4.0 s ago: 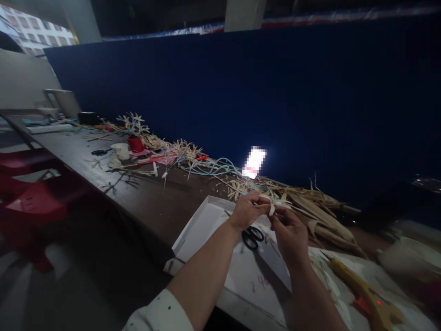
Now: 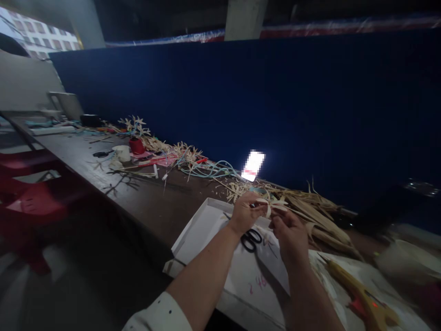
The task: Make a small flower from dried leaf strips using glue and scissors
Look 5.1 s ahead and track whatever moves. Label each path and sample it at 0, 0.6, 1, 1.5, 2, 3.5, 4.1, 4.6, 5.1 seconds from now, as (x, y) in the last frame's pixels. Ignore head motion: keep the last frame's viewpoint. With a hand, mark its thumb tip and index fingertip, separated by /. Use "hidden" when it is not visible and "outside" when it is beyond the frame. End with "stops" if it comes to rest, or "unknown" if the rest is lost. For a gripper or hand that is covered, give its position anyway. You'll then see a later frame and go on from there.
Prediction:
left hand: (271, 205)/(269, 206) (277, 212)/(273, 208) (277, 211)/(275, 205) (276, 207)/(271, 210) (273, 206)/(271, 207) (274, 206)/(274, 206) (274, 207)/(275, 207) (272, 206)/(274, 209) (272, 205)/(273, 211)
right hand: (272, 211)/(272, 207) (276, 212)/(274, 208) (277, 213)/(275, 210) (272, 211)/(269, 213) (268, 211)/(267, 214) stops

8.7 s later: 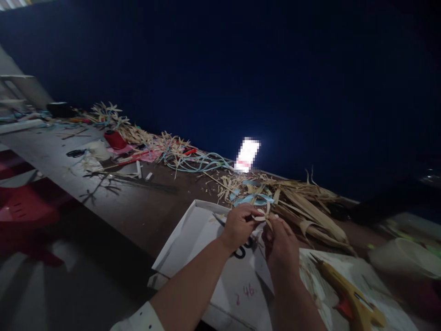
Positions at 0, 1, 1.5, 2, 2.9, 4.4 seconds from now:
small dried leaf flower: (267, 217) (259, 208) (247, 201) (240, 195) (221, 185) (232, 189)
black-handled scissors: (238, 247) (238, 247) (238, 247) (231, 237) (240, 234) (247, 230)
left hand: (263, 219)/(263, 216) (255, 210)/(256, 208) (245, 203)/(247, 202) (238, 198)/(241, 197) (218, 189)/(220, 186) (224, 195)/(231, 189)
right hand: (270, 216)/(272, 229) (267, 216)/(266, 216) (247, 224)/(245, 231) (239, 240)/(234, 231) (245, 237)/(243, 225) (251, 236)/(249, 220)

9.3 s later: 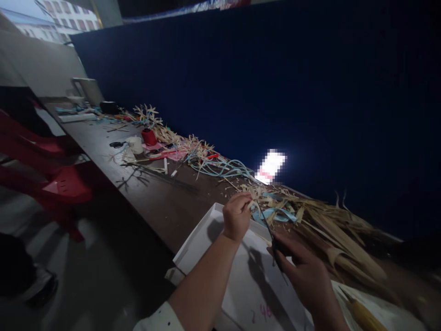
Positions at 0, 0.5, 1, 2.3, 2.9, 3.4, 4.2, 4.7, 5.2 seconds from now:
black-handled scissors: (271, 236) (282, 236) (284, 234) (269, 238) stops
right hand: (274, 249)/(272, 233) (281, 247)/(282, 231) (282, 245)/(280, 232) (268, 251)/(267, 236) stops

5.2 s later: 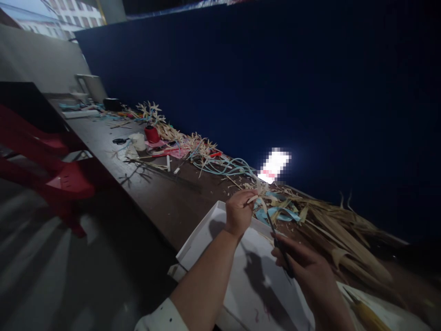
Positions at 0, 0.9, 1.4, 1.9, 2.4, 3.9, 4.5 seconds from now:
black-handled scissors: (276, 236) (277, 237) (275, 238) (275, 236) (273, 236) (295, 234) (276, 239)
left hand: (257, 197)/(260, 195) (255, 198)/(259, 194) (255, 198)/(259, 195) (255, 197)/(258, 195) (254, 198)/(260, 196) (247, 196)/(255, 195) (255, 196)/(256, 191)
right hand: (275, 250)/(273, 235) (274, 249)/(273, 234) (274, 248)/(272, 233) (275, 247)/(275, 231) (273, 247)/(273, 231) (287, 245)/(286, 230) (275, 254)/(272, 239)

